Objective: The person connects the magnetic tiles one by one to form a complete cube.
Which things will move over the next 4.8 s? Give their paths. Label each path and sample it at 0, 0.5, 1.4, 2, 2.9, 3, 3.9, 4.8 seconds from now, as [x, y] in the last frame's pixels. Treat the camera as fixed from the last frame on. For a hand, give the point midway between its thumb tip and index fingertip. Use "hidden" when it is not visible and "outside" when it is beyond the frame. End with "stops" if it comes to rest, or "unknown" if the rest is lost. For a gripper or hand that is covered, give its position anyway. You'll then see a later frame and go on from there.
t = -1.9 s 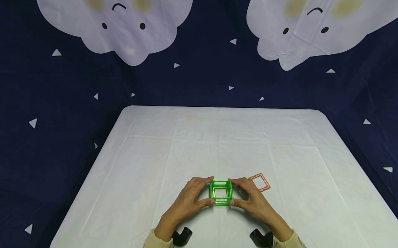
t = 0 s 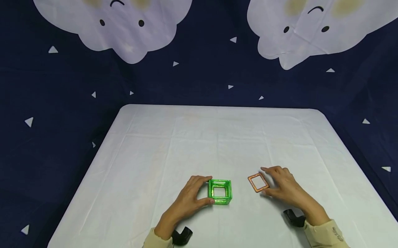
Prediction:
orange square magnetic tile: [259, 182] [259, 182] [259, 183] [260, 177] [249, 168] [247, 168] [234, 172] [223, 181]
right hand: [262, 181] [264, 181] [264, 183] [265, 180] [255, 172] [253, 172] [239, 177] [229, 185]

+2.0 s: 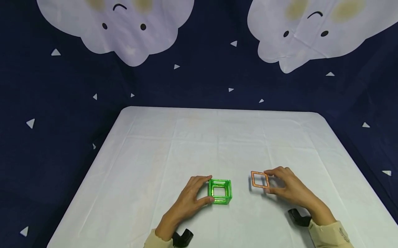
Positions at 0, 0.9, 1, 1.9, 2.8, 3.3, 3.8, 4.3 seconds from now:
orange square magnetic tile: [260, 180] [249, 171] [248, 171] [234, 175] [223, 184] [221, 186] stops
right hand: [266, 183] [255, 175] [254, 175] [240, 179] [229, 188] [227, 190] stops

